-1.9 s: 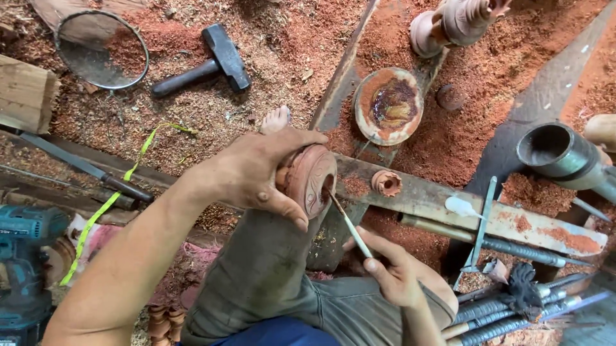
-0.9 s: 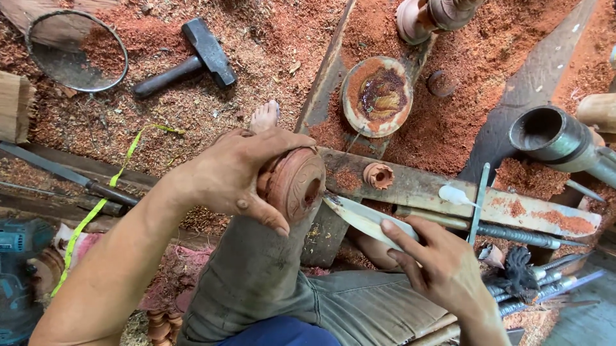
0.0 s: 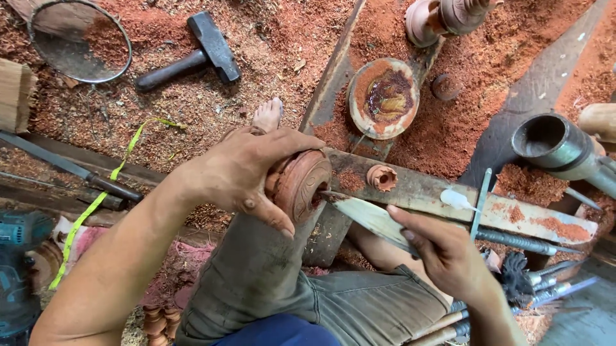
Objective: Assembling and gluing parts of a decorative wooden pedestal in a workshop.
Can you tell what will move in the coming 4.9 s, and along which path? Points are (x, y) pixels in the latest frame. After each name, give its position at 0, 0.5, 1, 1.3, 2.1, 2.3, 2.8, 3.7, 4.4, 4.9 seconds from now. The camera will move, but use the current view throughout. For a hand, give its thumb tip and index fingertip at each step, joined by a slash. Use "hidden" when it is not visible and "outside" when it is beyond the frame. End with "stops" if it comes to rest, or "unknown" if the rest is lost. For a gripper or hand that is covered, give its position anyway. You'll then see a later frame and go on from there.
carved reddish wooden pedestal piece: (299, 184) (303, 185) (295, 180) (286, 183) (287, 168) (287, 168) (287, 172) stops
pale pointed glue spatula: (373, 220) (381, 224) (451, 201) (436, 165) (418, 117) (436, 97) (429, 98) (419, 106) (424, 129) (427, 154)
left hand: (284, 239)/(322, 145) (286, 238)/(326, 144) (279, 236)/(316, 145) (266, 254)/(300, 139) (280, 227)/(298, 126) (280, 227)/(299, 125) (281, 229)/(299, 129) (278, 229)/(296, 129) (278, 229)/(294, 129) (274, 226)/(292, 127)
right hand: (407, 233)/(394, 211) (425, 243)/(407, 216) (488, 226)/(483, 196) (445, 198)/(455, 173) (452, 142)/(442, 117) (462, 120)/(455, 104) (456, 123)/(447, 105) (454, 121)/(442, 106) (452, 154)/(442, 130) (449, 178)/(452, 152)

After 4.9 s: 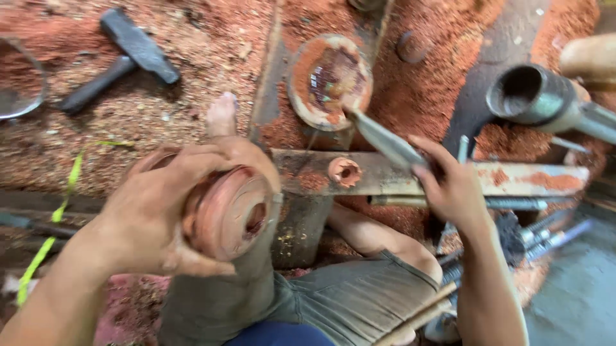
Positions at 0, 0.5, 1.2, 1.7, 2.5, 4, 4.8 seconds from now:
carved reddish wooden pedestal piece: (223, 210) (253, 193) (256, 193) (259, 187) (247, 201) (247, 204) (223, 200)
pale pointed glue spatula: (390, 144) (355, 218) (358, 217) (366, 202) (366, 210) (363, 215) (351, 225)
left hand: (220, 269)/(217, 158) (251, 254)/(269, 142) (250, 260)/(267, 141) (254, 248)/(275, 134) (238, 254)/(244, 151) (243, 264)/(270, 154) (219, 257)/(230, 156)
right hand: (415, 168)/(416, 139) (386, 242)/(373, 216) (406, 235)/(380, 214) (416, 225)/(388, 202) (387, 234)/(392, 204) (397, 230)/(388, 217) (366, 246)/(371, 225)

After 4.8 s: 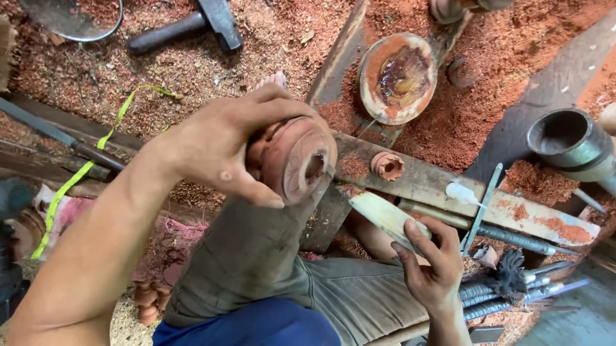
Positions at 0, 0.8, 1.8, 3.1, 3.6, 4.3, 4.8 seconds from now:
carved reddish wooden pedestal piece: (294, 157) (294, 161) (298, 163) (295, 162) (294, 168) stops
pale pointed glue spatula: (387, 219) (391, 202) (382, 215) (370, 203) (368, 208) (387, 214) (426, 211)
left hand: (274, 210)/(311, 117) (273, 207)/(310, 114) (278, 203)/(316, 120) (273, 205)/(317, 127) (269, 208)/(317, 132) stops
right hand: (395, 243)/(410, 221) (422, 231)/(422, 203) (411, 231)/(398, 205) (384, 238)/(385, 213) (394, 242)/(382, 217) (417, 244)/(407, 224) (487, 272)/(449, 225)

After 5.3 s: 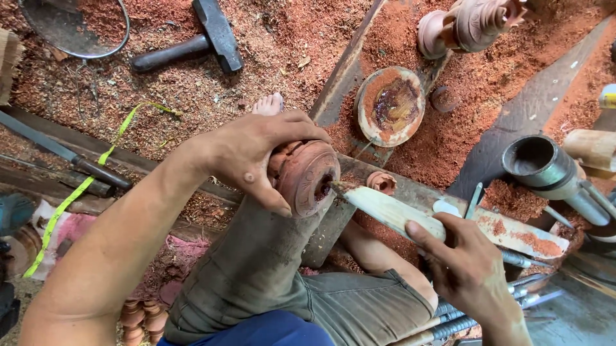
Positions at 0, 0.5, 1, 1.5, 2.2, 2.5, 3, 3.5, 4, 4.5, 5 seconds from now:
carved reddish wooden pedestal piece: (305, 176) (304, 178) (303, 184) (289, 208) (299, 173) (292, 176) (293, 173) (291, 173) (291, 173) (295, 173) (297, 176)
pale pointed glue spatula: (393, 212) (410, 220) (413, 229) (400, 256) (448, 149) (449, 134) (445, 139) (430, 139) (441, 116) (441, 114) (435, 113)
left hand: (281, 215)/(324, 144) (280, 218)/(322, 142) (281, 230)/(322, 153) (266, 254)/(308, 169) (276, 206)/(311, 138) (281, 214)/(305, 145) (278, 213)/(304, 140) (275, 209)/(303, 141) (277, 211)/(305, 141) (279, 209)/(309, 138) (285, 212)/(313, 143)
right hand: (425, 250)/(410, 223) (455, 269)/(430, 234) (453, 278)/(433, 244) (421, 294)/(423, 272) (463, 180)/(466, 158) (466, 161)/(469, 142) (471, 167)/(463, 148) (463, 161)/(457, 141) (469, 144)/(463, 124) (464, 140)/(463, 121) (459, 139)/(456, 121)

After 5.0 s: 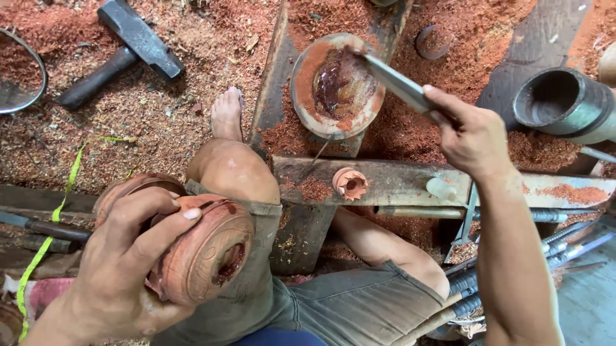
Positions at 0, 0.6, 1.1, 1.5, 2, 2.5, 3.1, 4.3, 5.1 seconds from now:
carved reddish wooden pedestal piece: (194, 246) (189, 273) (203, 278) (190, 293) (186, 290) (186, 294) (188, 293) (192, 291) (215, 253)
pale pointed glue spatula: (399, 86) (417, 231) (347, 308) (332, 323) (309, 304) (322, 318) (337, 315) (338, 322) (348, 288)
left hand: (201, 281)/(190, 212) (176, 315)/(181, 231) (232, 302)/(184, 322) (221, 311)/(173, 304) (212, 302)/(178, 304) (216, 306)/(188, 306) (217, 307)/(188, 295) (217, 303)/(180, 300) (223, 297)/(230, 214)
right hand: (436, 113)/(428, 91) (446, 269)/(441, 250) outside/(364, 327) outside/(349, 344) (342, 338)/(322, 325) outside/(337, 342) outside/(354, 341) outside/(359, 345) outside/(369, 321)

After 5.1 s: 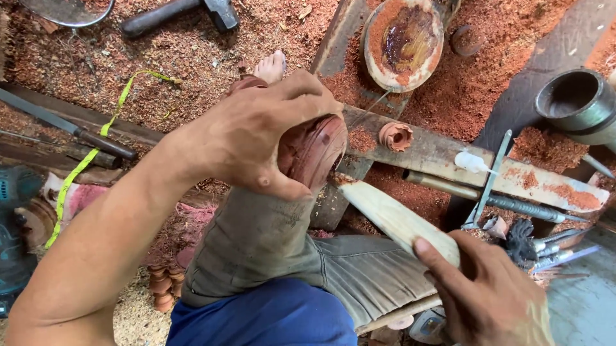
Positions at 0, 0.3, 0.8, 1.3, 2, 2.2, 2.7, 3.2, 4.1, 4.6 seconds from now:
carved reddish wooden pedestal piece: (308, 149) (308, 146) (310, 168) (300, 150) (319, 157) (320, 159) (316, 153) (301, 157) (307, 156) (309, 152)
pale pointed glue spatula: (397, 219) (418, 211) (424, 217) (410, 220) (414, 218) (407, 231) (425, 217) (420, 225) (431, 204) (416, 205)
left hand: (301, 195)/(333, 111) (303, 190)/(332, 114) (292, 211)/(321, 114) (287, 190)/(309, 113) (316, 197)/(329, 133) (312, 203)/(328, 145) (316, 180)/(325, 110) (281, 203)/(335, 116) (290, 183)/(332, 131) (291, 178)/(333, 127)
right hand: (432, 274)/(418, 242) (451, 270)/(437, 234) (478, 278)/(455, 248) (451, 273)/(432, 245) (458, 281)/(442, 239) (452, 301)/(434, 254) (468, 289)/(458, 245) (457, 280)/(447, 246) (514, 262)/(475, 240) (479, 269)/(453, 230)

